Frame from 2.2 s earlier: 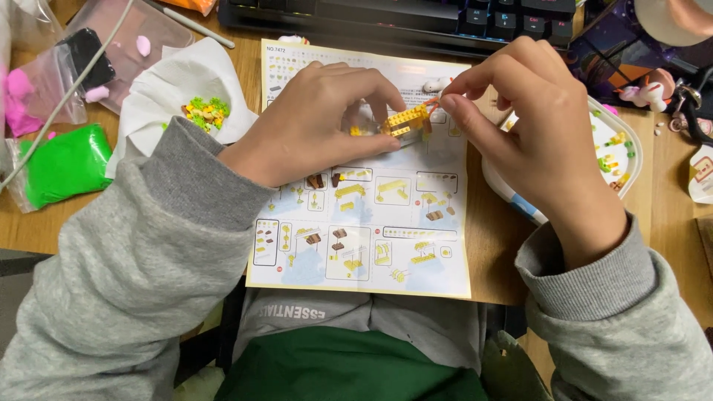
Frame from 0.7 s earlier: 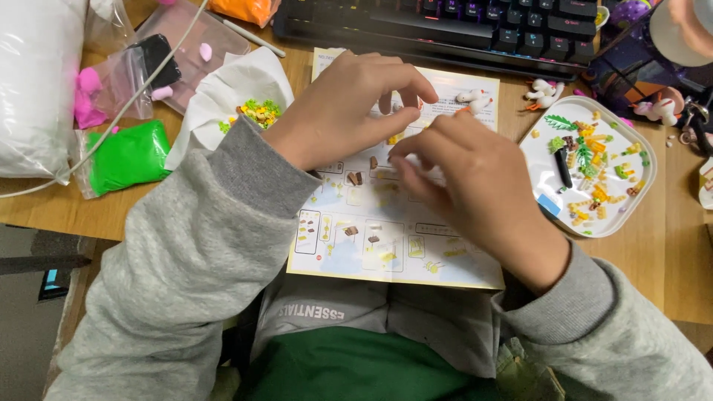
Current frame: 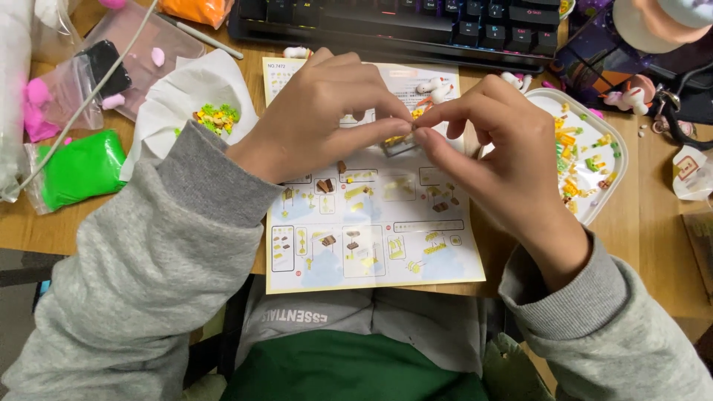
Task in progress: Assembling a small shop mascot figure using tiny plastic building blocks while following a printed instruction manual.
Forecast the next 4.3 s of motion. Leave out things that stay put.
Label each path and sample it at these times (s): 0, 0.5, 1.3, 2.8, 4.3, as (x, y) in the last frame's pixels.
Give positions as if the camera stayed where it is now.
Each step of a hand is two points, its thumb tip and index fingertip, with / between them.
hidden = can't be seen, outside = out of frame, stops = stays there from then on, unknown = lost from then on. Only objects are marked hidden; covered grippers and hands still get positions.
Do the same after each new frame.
left hand: (407, 128)/(402, 128) (379, 146)/(415, 116) (404, 150)/(406, 135) (399, 147)/(398, 134) (364, 83)/(380, 76)
right hand: (419, 128)/(422, 124) (417, 141)/(418, 140) (413, 139)/(418, 140) (414, 146)/(421, 142) (366, 142)/(354, 141)

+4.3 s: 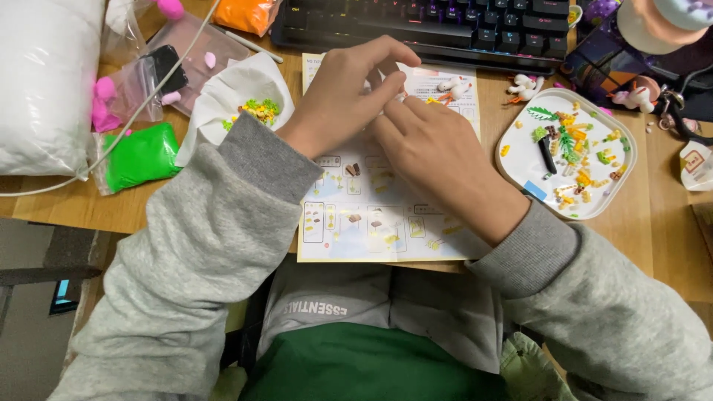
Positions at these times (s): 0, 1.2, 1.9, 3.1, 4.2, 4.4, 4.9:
printed instruction sheet: (390, 173) (390, 173) (390, 173) (390, 173) (390, 173) (390, 173) (405, 169)
small brown brick: hidden (447, 109) (439, 118) (438, 121) hidden hidden hidden
left hand: (400, 76)/(414, 69) (427, 117)/(442, 92) (433, 122)/(429, 118) (434, 114)/(413, 126) (436, 117)/(426, 125) (429, 125)/(427, 126) (425, 133)/(432, 115)
right hand: (398, 131)/(388, 129) (452, 112)/(460, 110) (448, 123)/(444, 116) (440, 133)/(447, 121) (440, 158)/(440, 152) (435, 166)/(419, 167) (391, 211)/(373, 187)

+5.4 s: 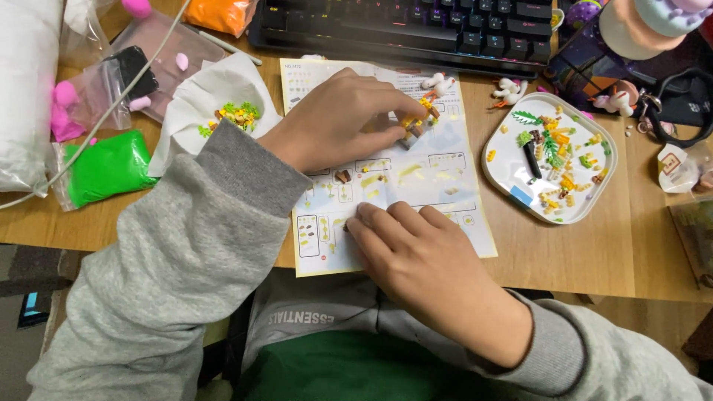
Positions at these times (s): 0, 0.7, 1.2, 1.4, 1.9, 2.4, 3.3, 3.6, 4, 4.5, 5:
small brown brick: (345, 176) (346, 178) (431, 134) (428, 126) (420, 128) (420, 130) hidden hidden hidden hidden hidden
small brown brick: (339, 177) (339, 177) (339, 177) (339, 177) (339, 177) (339, 177) (339, 177) (385, 159) (455, 131) (441, 113) (428, 119)
left hand: (403, 129)/(422, 118) (396, 129)/(421, 119) (408, 133)/(422, 121) (407, 134)/(420, 122) (405, 134)/(420, 126) (409, 127)/(405, 127) (408, 130)/(409, 129) (407, 134)/(403, 130) (407, 131)/(408, 130) (413, 130)/(408, 127) (413, 135)/(411, 124)
right hand: (364, 244)/(356, 222) (359, 176)/(357, 171) (440, 140)/(447, 141) (436, 132)/(445, 134) (437, 129)/(437, 126) (435, 131)/(430, 123) (362, 190)/(362, 189) (360, 178)/(354, 185) (464, 128)/(476, 131) (450, 121)/(464, 116) (444, 141)/(429, 127)

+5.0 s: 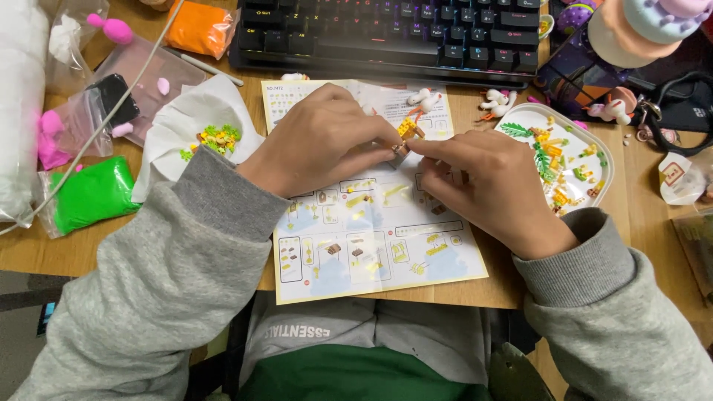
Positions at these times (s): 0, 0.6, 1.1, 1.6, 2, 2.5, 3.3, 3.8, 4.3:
right hand: (428, 161)/(412, 148) (431, 149)/(426, 132) (415, 138)/(417, 129) (418, 143)/(415, 129) (416, 149)/(413, 129) (416, 148)/(414, 135) (417, 145)/(406, 134) (416, 142)/(411, 134) (418, 150)/(406, 140)

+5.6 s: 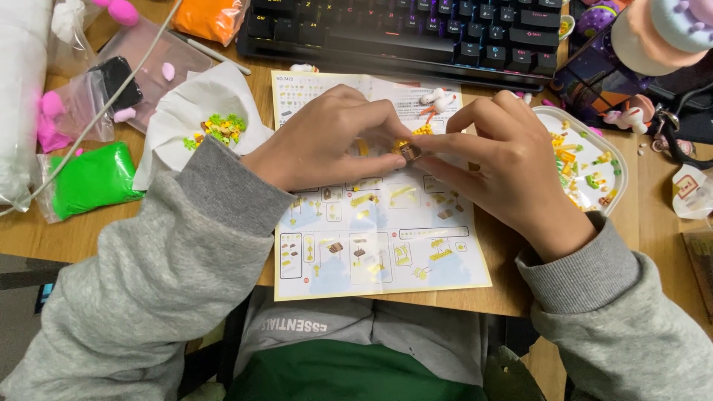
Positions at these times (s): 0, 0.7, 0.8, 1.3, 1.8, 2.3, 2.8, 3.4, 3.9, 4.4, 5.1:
yellow and brown block assembly: (412, 144) (414, 142) (413, 141) (410, 144) (413, 144) (411, 145) (416, 153) (419, 155) (418, 155) (424, 157) (413, 159)
left hand: (404, 160)/(404, 145) (403, 159)/(401, 144) (403, 160)/(403, 145) (408, 161)/(411, 143) (405, 150)/(414, 129) (410, 156)/(408, 138) (409, 158)/(407, 151) (412, 152)/(407, 147) (413, 147)/(405, 149) (418, 149)/(414, 149) (413, 166)/(410, 152)
right hand: (419, 150)/(413, 137) (425, 153)/(416, 143) (423, 155)/(415, 143) (434, 143)/(420, 128) (436, 144)/(429, 125) (432, 136)/(428, 135) (423, 132)/(432, 160) (421, 132)/(429, 144) (420, 132)/(431, 150) (421, 133)/(437, 157) (430, 150)/(424, 170)

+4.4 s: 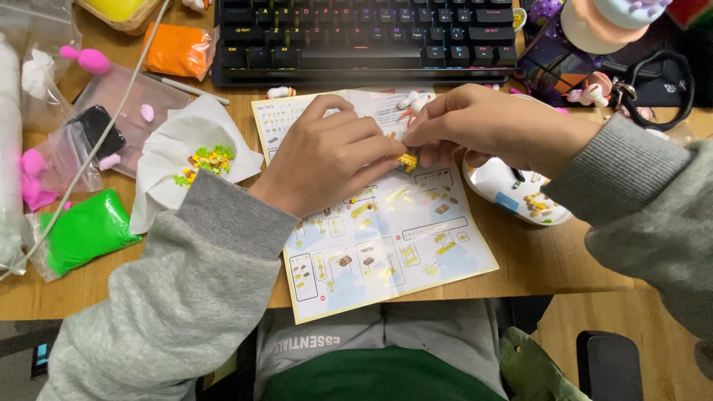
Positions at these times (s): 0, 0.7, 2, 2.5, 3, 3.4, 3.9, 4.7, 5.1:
yellow and brown block assembly: (408, 160) (398, 163) (393, 138) (391, 136) (393, 135) stops
left hand: (401, 153)/(398, 154) (399, 170)/(395, 158) (387, 147)/(387, 135) (389, 147)/(389, 137) (389, 154)/(388, 135) (383, 146)/(378, 128) (382, 148)/(387, 131) (387, 146)/(389, 137) (387, 149)/(385, 141)
right hand: (402, 137)/(420, 158) (412, 153)/(410, 172) (400, 151)/(399, 132) (400, 142)/(397, 131) (395, 144)/(400, 130) (394, 146)/(397, 132) stops

